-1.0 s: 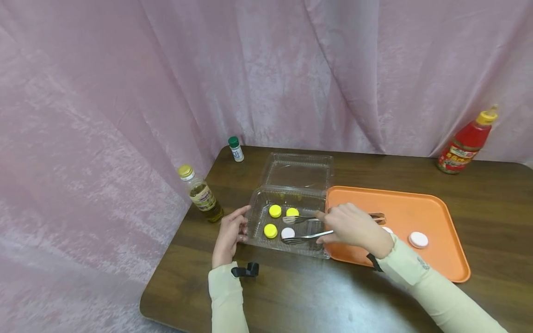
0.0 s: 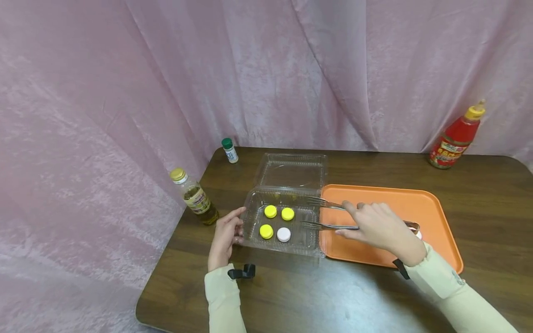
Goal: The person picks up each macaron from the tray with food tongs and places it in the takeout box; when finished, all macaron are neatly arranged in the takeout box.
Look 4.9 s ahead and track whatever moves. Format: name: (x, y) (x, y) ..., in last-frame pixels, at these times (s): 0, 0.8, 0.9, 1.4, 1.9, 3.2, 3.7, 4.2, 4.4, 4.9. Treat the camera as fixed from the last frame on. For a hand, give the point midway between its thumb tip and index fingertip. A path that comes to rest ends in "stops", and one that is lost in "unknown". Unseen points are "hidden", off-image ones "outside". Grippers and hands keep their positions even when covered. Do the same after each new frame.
metal food tongs: (350, 217) (391, 222) (394, 224) (413, 233) (426, 239) (426, 239) (418, 231) (405, 219) (398, 214) (370, 206)
pale pink macaron: (380, 229) (380, 229) (380, 229) (380, 229) (380, 229) (373, 228) (365, 222) (351, 215) (344, 211) (321, 207)
right hand: (339, 221) (374, 224) (378, 226) (395, 234) (406, 242) (406, 240) (401, 234) (387, 225) (381, 221) (355, 212)

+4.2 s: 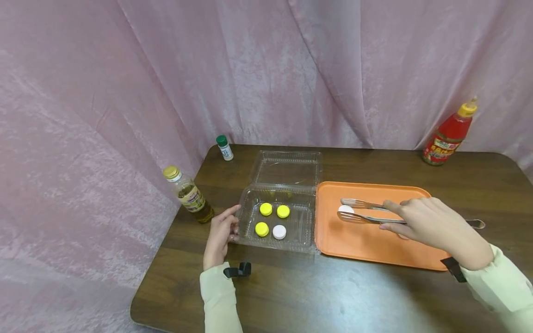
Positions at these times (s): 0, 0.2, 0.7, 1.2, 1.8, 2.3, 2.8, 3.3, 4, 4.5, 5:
metal food tongs: (399, 216) (392, 211) (365, 203) (345, 202) (331, 203) (325, 204) (339, 204) (362, 212) (381, 226) (409, 241) (433, 255)
pale pink macaron: (346, 212) (339, 208) (317, 204) (303, 206) (298, 211) stops
right hand: (382, 222) (376, 218) (350, 209) (329, 207) (322, 210) (321, 214) (329, 213) (348, 217) (369, 231) (391, 242) (414, 250)

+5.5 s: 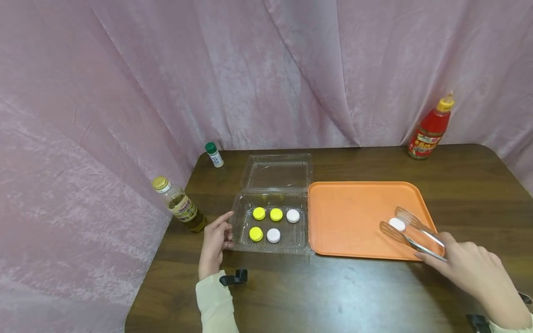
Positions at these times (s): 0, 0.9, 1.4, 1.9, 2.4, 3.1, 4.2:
metal food tongs: (440, 252) (436, 245) (419, 231) (406, 222) (382, 213) (338, 210) (319, 220)
pale pink macaron: (396, 225) (388, 222) (369, 212) (354, 211) (332, 206) (295, 214) (291, 229)
right hand: (424, 248) (421, 244) (402, 234) (386, 224) (364, 215) (329, 217) (315, 227)

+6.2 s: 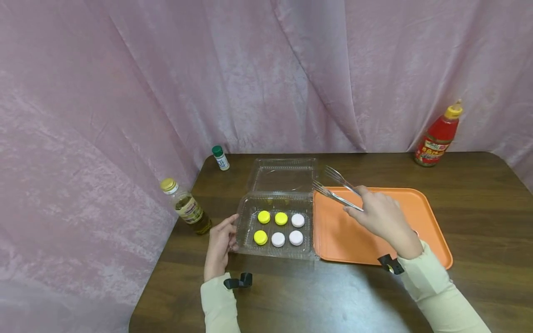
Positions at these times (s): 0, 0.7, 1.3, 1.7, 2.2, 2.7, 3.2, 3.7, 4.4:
metal food tongs: (360, 202) (393, 197) (433, 206) (453, 211) (475, 219) (479, 225) (477, 229) stops
right hand: (347, 200) (382, 195) (422, 202) (440, 210) (463, 216) (465, 224) (464, 225) unknown

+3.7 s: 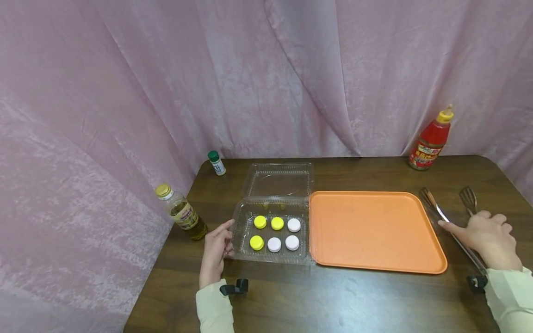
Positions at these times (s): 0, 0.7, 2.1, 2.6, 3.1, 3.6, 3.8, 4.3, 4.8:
clear plastic hinged takeout box: (277, 212) (277, 212) (277, 212) (277, 209) (276, 203) (274, 210) (273, 216) (272, 225) (273, 227)

